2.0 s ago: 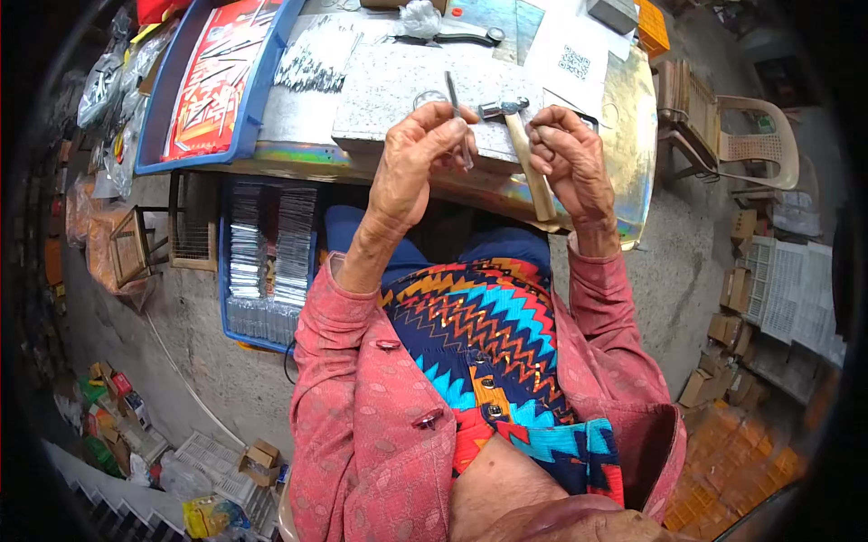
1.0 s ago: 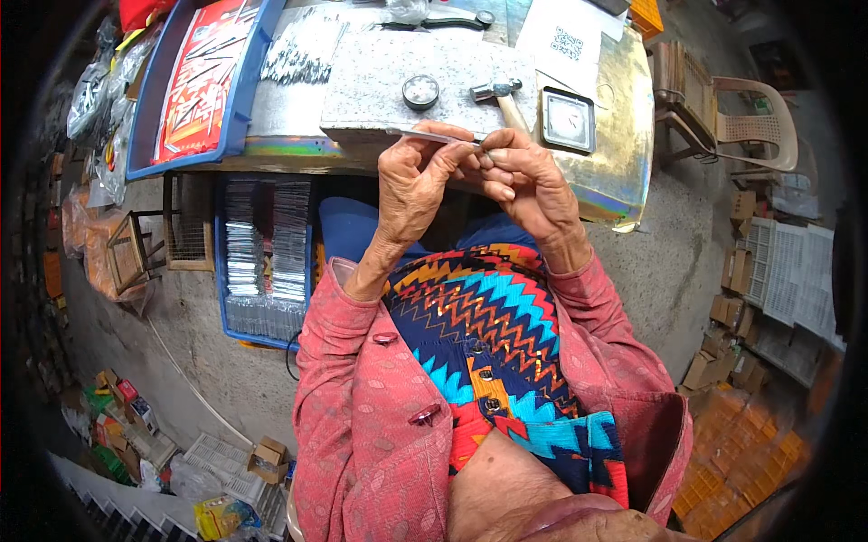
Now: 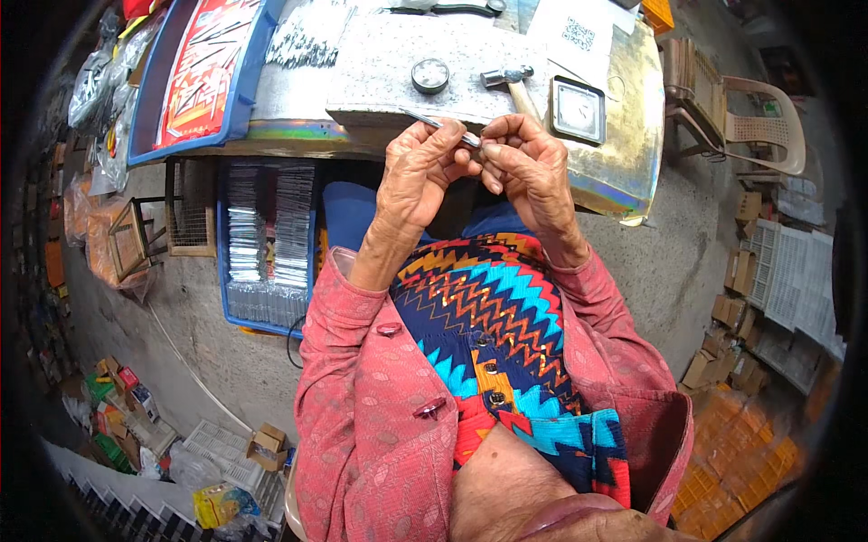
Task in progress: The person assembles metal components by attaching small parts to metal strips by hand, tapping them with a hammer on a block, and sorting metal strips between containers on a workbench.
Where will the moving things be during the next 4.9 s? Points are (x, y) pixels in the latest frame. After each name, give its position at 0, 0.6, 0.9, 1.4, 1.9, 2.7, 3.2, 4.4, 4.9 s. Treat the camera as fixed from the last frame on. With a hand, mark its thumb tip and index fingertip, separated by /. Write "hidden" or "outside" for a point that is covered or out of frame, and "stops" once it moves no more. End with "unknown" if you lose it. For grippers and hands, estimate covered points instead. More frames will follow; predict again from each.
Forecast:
ball-peen hammer with wooden handle: (526, 108) (526, 108) (526, 108) (526, 108) (526, 108) (526, 108) hidden (522, 60) (524, 103)
slim metal strip: (443, 127) (441, 127) (410, 90) (408, 38) (404, 38) (434, 46) (441, 75) (448, 73) (444, 66)
left hand: (446, 126)/(456, 128) (463, 130)/(460, 129) (444, 93)/(446, 97) (427, 42)/(426, 45) (420, 41)/(421, 47) (437, 55)/(430, 54) (432, 56)/(427, 60) (436, 56)/(432, 61) (435, 53)/(435, 57)
right hand: (492, 144)/(488, 135) (492, 149)/(496, 141) (489, 140)/(485, 104) (550, 141)/(541, 112) (544, 121)/(533, 96) (441, 22)/(426, 37) (445, 85)/(449, 73) (535, 102)/(533, 63) (534, 125)/(535, 96)

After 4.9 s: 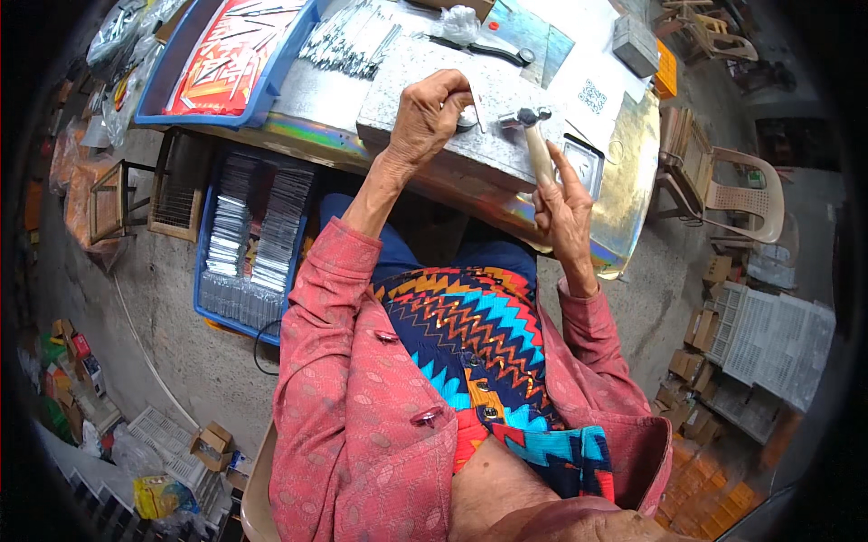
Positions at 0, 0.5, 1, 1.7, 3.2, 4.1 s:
slim metal strip: (476, 108) (470, 88) (550, 150) (382, 45) hidden hidden
left hand: (471, 94)/(470, 98) (480, 95)/(479, 105) (538, 171)/(528, 173) (377, 38)/(374, 42) (244, 77)/(236, 82) (323, 72)/(326, 64)
right hand: (543, 179)/(547, 152) (556, 159)/(559, 135) (567, 147)/(547, 138) (590, 167)/(573, 152) (591, 178)/(589, 173) (586, 168)/(589, 164)

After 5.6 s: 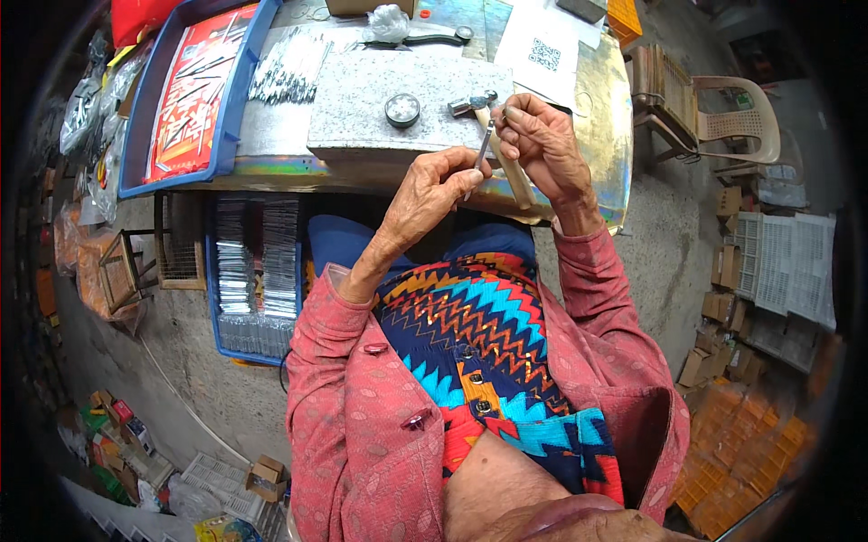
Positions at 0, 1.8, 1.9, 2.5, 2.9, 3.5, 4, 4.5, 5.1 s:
slim metal strip: (481, 154) (422, 137) (421, 137) (375, 103) (374, 78) (391, 75) (405, 85) (403, 84) (411, 105)
left hand: (481, 175)/(486, 177) (436, 132)/(437, 132) (435, 132)/(436, 132) (395, 101)/(395, 102) (393, 82)/(393, 83) (402, 84)/(401, 87) (407, 91)/(400, 93) (408, 90)/(399, 94) (399, 91)/(400, 95)
right hand: (518, 111)/(505, 110) (474, 139)/(482, 140) (474, 139)/(481, 140) (436, 134)/(422, 118) (469, 158)/(452, 140) (528, 148)/(514, 132) (472, 94)/(458, 83) (422, 86)/(408, 71) (427, 135)/(420, 126)

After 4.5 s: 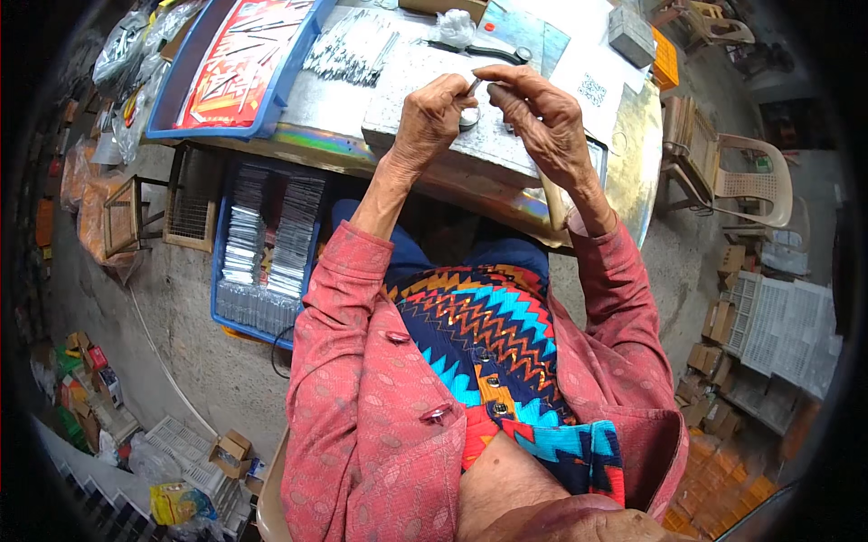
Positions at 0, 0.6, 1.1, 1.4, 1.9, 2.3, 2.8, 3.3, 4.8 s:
ball-peen hammer with wooden handle: (545, 176) (543, 164) (542, 159) (549, 150) (535, 127) (545, 149) (546, 161) stops
slim metal strip: (472, 89) (472, 111) (472, 112) (475, 115) (475, 116) (471, 103) (475, 83) (554, 156) hidden
left hand: (471, 96)/(462, 98) (461, 95)/(462, 99) (463, 96)/(461, 101) (463, 98)/(461, 102) (465, 96)/(465, 100) (465, 92)/(462, 97) (480, 98)/(478, 106) (543, 183)/(536, 179) (263, 61)/(262, 57)
right hand: (494, 95)/(484, 79) (483, 142)/(479, 133) (553, 183)/(564, 182) (559, 172)/(554, 182) (544, 153)/(552, 144) (555, 167)/(547, 182) (555, 157)/(560, 149) (578, 154)/(552, 146) (592, 169)/(584, 161)

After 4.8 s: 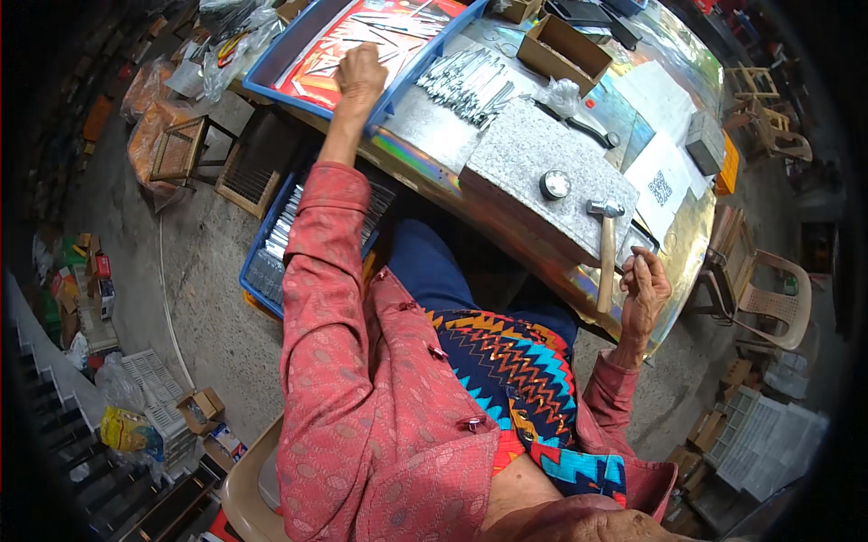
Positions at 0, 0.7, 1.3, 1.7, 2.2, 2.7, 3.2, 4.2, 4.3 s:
slim metal strip: hidden hidden (377, 33) (493, 91) (576, 193) (576, 206) (569, 201) (556, 210) (554, 207)
left hand: (379, 61)/(379, 57) (340, 84)/(336, 78) (387, 48)/(384, 44) (506, 111)/(505, 109) (588, 213)/(586, 205) (583, 212)/(584, 212) (584, 218)/(582, 216) (566, 220)/(565, 218) (567, 221)/(565, 219)
right hand: (642, 260)/(636, 252) (647, 263)/(644, 257) (638, 247)/(641, 247) (638, 249)/(639, 253) (639, 250)/(637, 241) (604, 242)/(600, 231) (594, 246)/(599, 235) (585, 249)/(587, 240) (585, 251)/(585, 241)

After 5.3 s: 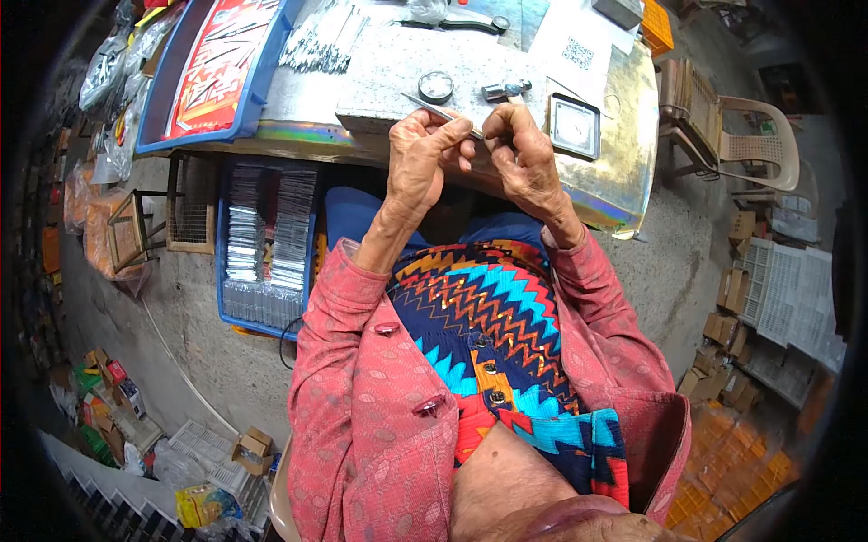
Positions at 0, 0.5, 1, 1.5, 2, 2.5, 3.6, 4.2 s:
ball-peen hammer with wooden handle: (518, 108) (518, 108) (518, 108) (518, 108) (518, 108) (518, 108) (528, 130) (542, 59)
slim metal strip: (443, 115) (404, 68) (410, 48) (411, 46) (431, 48) (440, 64) (448, 85) (444, 85)
left hand: (466, 121)/(463, 121) (431, 75)/(429, 74) (428, 56)/(427, 58) (428, 56)/(427, 59) (439, 60)/(436, 64) (446, 70)/(435, 72) stops
right hand: (500, 144)/(495, 134) (476, 122)/(471, 97) (554, 134)/(554, 116) (555, 148)/(555, 143) (547, 148)/(543, 153) (500, 63)/(484, 56) (535, 141)/(549, 139) (552, 103)/(568, 64)

